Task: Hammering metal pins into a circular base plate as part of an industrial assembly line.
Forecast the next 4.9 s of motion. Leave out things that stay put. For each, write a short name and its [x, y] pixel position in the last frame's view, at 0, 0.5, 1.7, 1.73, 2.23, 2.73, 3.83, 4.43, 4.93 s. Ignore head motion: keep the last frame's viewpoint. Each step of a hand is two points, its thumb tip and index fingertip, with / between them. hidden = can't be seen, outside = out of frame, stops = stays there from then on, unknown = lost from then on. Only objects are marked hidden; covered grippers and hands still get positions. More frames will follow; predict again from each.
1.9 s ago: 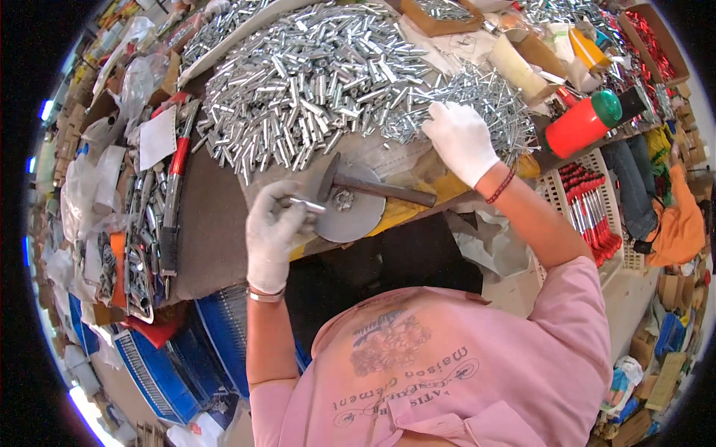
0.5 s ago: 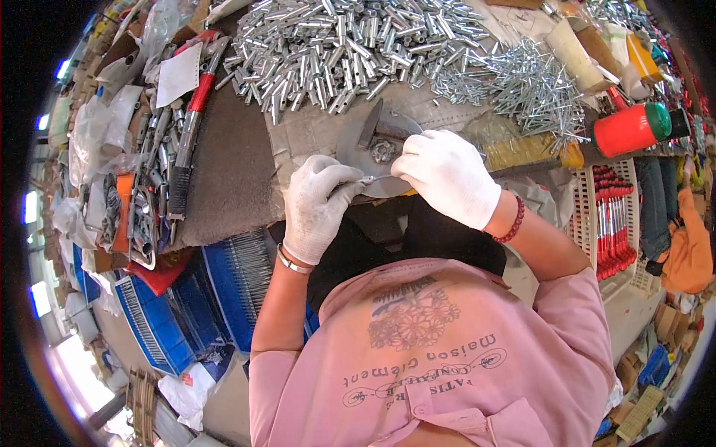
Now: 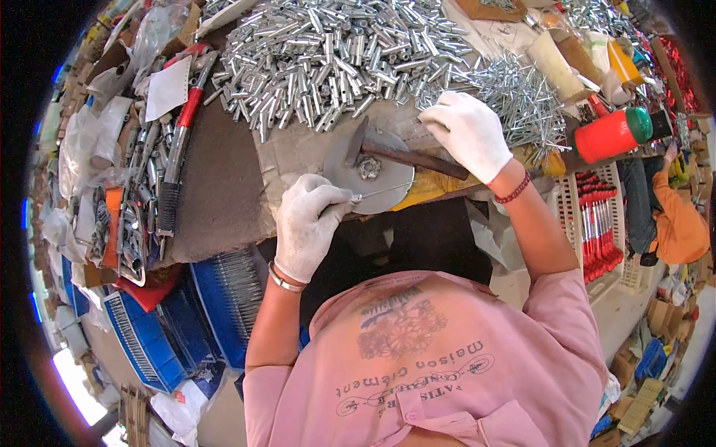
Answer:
hammer with dark wooden handle: [397, 154] [397, 154] [382, 147] [384, 146] [383, 187] [389, 149] stops
silver metal sleeve: [348, 200] [353, 197] [353, 196] [354, 196] [350, 196] [354, 201] [245, 290] hidden hidden
thin steel rod: [383, 191] [385, 189] [388, 188] [389, 188] [371, 192] [380, 210] [269, 286] hidden hidden
left hand: [346, 206]/[346, 200] [348, 206]/[345, 198] [350, 204]/[346, 200] [350, 204]/[346, 200] [346, 205]/[343, 198] [346, 208]/[345, 196] [248, 288]/[242, 288] [222, 297]/[219, 304] [262, 138]/[247, 125]
right hand: [431, 122]/[429, 119] [392, 161]/[392, 159] [410, 163]/[396, 140] [417, 162]/[403, 140] [423, 203]/[393, 187] [401, 223]/[404, 213] [416, 179]/[397, 152] [406, 193]/[382, 170] [396, 206]/[374, 188]

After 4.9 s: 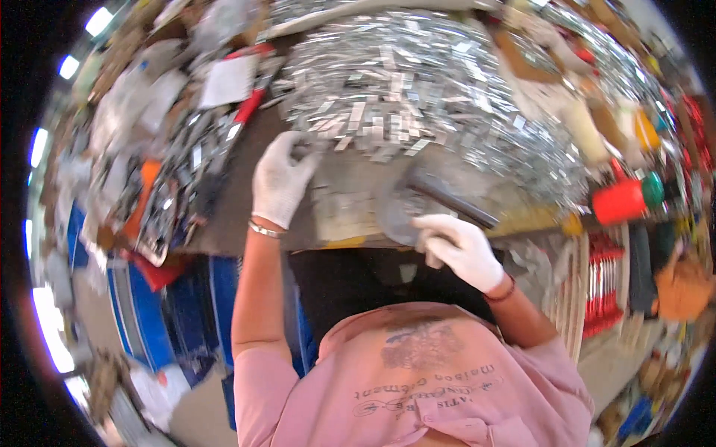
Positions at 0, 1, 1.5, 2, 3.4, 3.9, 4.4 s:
left hand: [315, 155]/[302, 138] [387, 227]/[387, 219] [387, 232]/[387, 222] [382, 234]/[384, 224] [389, 234]/[392, 227] stops
right hand: [429, 243]/[412, 223] [513, 171]/[513, 167] [440, 228]/[436, 225] [436, 230]/[432, 228] [476, 168]/[475, 158] [495, 163]/[495, 159] [500, 174]/[502, 172]

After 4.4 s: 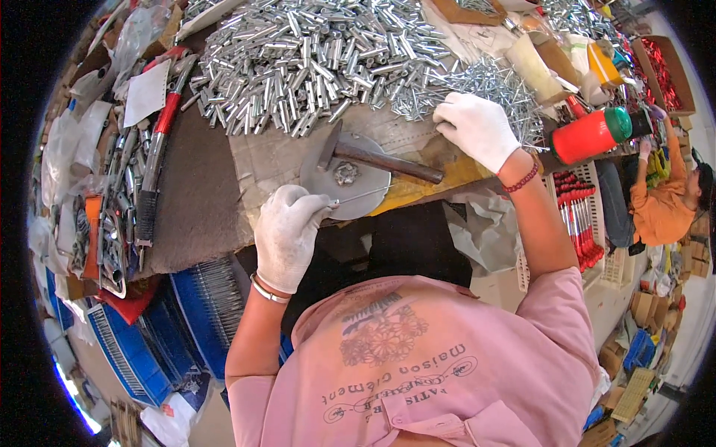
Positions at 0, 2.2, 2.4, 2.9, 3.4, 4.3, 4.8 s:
hammer with dark wooden handle: [373, 159] [373, 159] [373, 159] [373, 159] [373, 159] [360, 173] [365, 154]
thin steel rod: [364, 196] [352, 197] hidden hidden hidden [364, 194] [356, 231]
right hand: [443, 125]/[445, 122] [374, 178]/[370, 174] [349, 193]/[348, 191] [345, 199]/[345, 195] [347, 201]/[340, 188] [396, 198]/[375, 170] [369, 247]/[364, 240]

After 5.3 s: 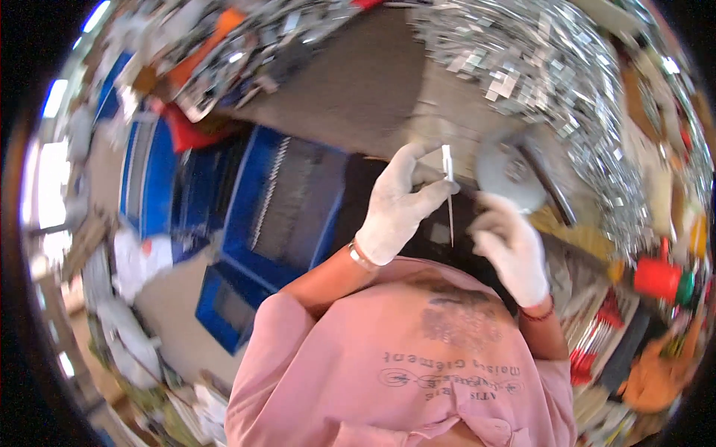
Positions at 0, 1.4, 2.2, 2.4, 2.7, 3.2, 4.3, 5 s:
silver metal sleeve: hidden hidden hidden [473, 105] [467, 127] [478, 175] [483, 181] [486, 181]
left hand: [444, 183]/[430, 145] [372, 87]/[374, 77] [476, 105]/[495, 98] [471, 114]/[486, 96] [461, 128]/[473, 118] [466, 179]/[477, 169] [475, 184]/[480, 176] [476, 185]/[480, 179]
right hand: [481, 233]/[482, 199] [502, 213]/[494, 189] [583, 182]/[584, 182] [575, 184]/[576, 182] [527, 202]/[526, 199] [522, 199]/[521, 199] [585, 184]/[584, 182] [548, 177]/[546, 167]

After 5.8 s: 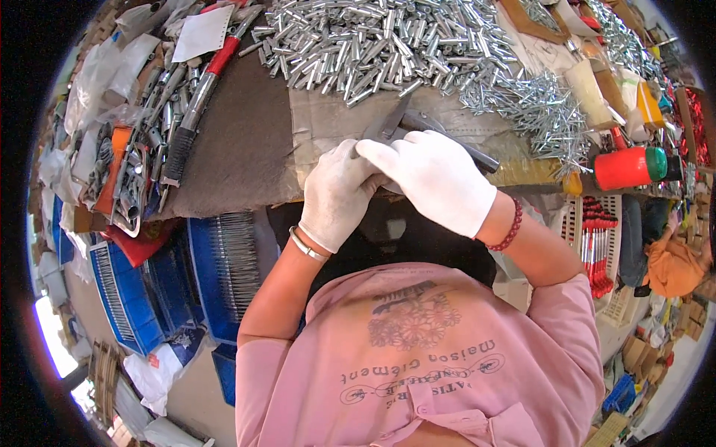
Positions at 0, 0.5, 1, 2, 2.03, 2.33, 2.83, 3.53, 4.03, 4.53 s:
hammer with dark wooden handle: [418, 124] [425, 131] [421, 168] [467, 148] [471, 162] [435, 153] [430, 165] [424, 130] [433, 134] [433, 134]
silver metal sleeve: [386, 173] [386, 173] [383, 172] [386, 174] [385, 175] [384, 174] [386, 176] [384, 177] [388, 179] [259, 201]
thin steel rod: [421, 169] [420, 168] [404, 172] [423, 173] [422, 174] [418, 171] [412, 171] [421, 176] [403, 213] [297, 229]
left hand: [381, 178]/[381, 167] [381, 181]/[378, 174] [375, 182]/[376, 174] [377, 187]/[375, 177] [378, 187]/[376, 177] [376, 184]/[374, 175] [378, 184]/[375, 177] [379, 186]/[377, 176] [377, 198]/[365, 160] [272, 218]/[250, 202]
right hand: [393, 174]/[365, 147] [454, 159]/[445, 126] [460, 199]/[438, 173] [471, 196]/[460, 163] [470, 200]/[456, 172] [462, 193]/[447, 160] [467, 210]/[454, 176] [444, 179]/[444, 162] [408, 234]/[398, 226] [444, 183]/[429, 153]

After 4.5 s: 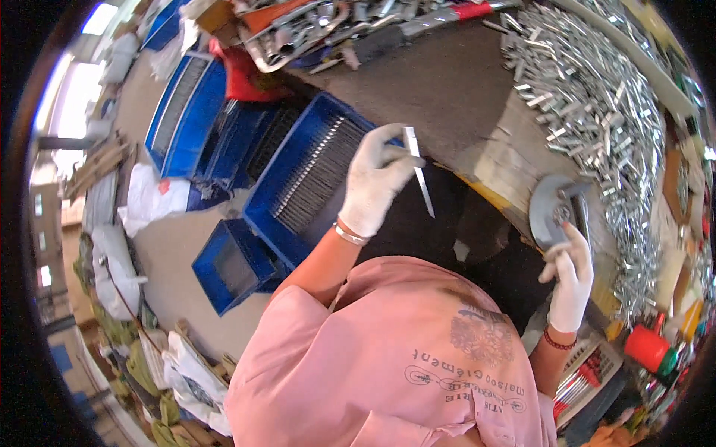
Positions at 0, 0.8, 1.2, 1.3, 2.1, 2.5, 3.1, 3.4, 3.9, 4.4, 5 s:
silver metal sleeve: hidden hidden hidden hidden [534, 197] [529, 208] [528, 211] stops
left hand: [415, 166]/[400, 136] [308, 150]/[297, 150] [487, 110]/[494, 103] [540, 135]/[550, 127] [529, 194]/[536, 187] [521, 210]/[533, 206] stops
right hand: [558, 255]/[562, 225] [555, 254]/[555, 229] [542, 251]/[539, 230] [542, 256]/[538, 239] [620, 288]/[620, 287] [623, 278]/[624, 277] [554, 244]/[555, 241] [554, 242]/[554, 242] [552, 242]/[550, 237] [549, 240]/[546, 232] [603, 232]/[604, 231]

